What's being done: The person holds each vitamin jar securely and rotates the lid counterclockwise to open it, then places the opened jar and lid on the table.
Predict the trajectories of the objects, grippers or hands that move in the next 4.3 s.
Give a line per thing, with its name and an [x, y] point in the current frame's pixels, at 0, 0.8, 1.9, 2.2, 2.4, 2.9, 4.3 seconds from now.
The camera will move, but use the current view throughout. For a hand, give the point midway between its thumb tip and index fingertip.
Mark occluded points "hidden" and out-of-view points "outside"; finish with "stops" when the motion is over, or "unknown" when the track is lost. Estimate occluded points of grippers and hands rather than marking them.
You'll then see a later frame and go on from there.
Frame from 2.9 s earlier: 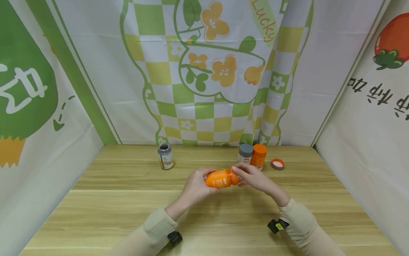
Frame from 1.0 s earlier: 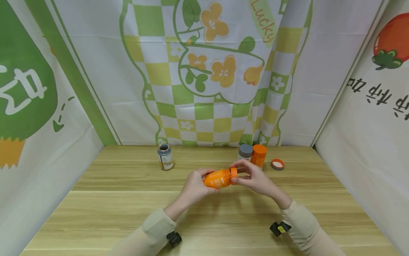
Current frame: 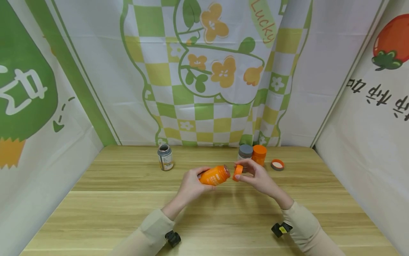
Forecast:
orange vitamin jar: [214, 176] [204, 169] [192, 167] [187, 167] [184, 167] [177, 166] [165, 169]
orange jar lid: [238, 173] [241, 174] [249, 174] [252, 175] [253, 174] [257, 174] [273, 174]
left hand: [209, 178] [198, 170] [188, 169] [183, 168] [180, 168] [174, 167] [162, 169]
right hand: [229, 169] [234, 171] [242, 172] [243, 171] [244, 171] [248, 171] [262, 171]

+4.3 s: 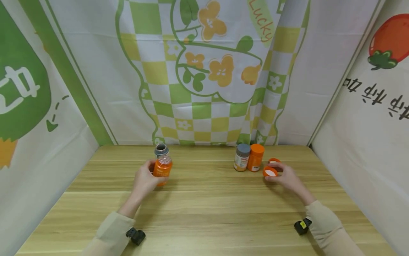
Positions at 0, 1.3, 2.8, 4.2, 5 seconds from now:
orange jar lid: [270, 173] [279, 175] stops
left hand: [159, 169] [153, 172] [152, 167] [148, 169] [157, 171]
right hand: [259, 170] [268, 172] [272, 172] [274, 173] [280, 177]

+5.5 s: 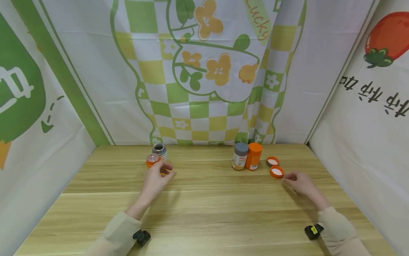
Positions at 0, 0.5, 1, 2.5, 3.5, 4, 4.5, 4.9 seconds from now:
left hand: [170, 169] [182, 165] [191, 162] [219, 155] [234, 155] [234, 154] [233, 157] [229, 160]
right hand: [276, 178] [267, 179] [260, 178] [256, 176] [257, 175] [257, 175] [257, 176] [254, 175]

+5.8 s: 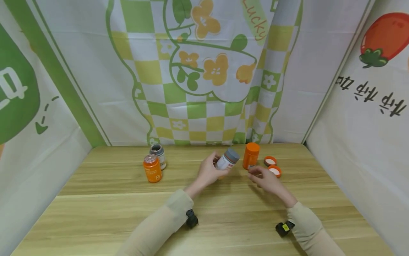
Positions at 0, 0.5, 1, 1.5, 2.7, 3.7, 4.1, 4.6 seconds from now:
white-labelled jar with grey lid: [226, 161] [223, 165] [219, 170] [218, 175] [220, 180] [221, 183] stops
left hand: [220, 165] [216, 168] [213, 172] [212, 177] [215, 182] [215, 185] stops
right hand: [242, 172] [236, 170] [231, 167] [224, 165] [219, 167] [220, 170] stops

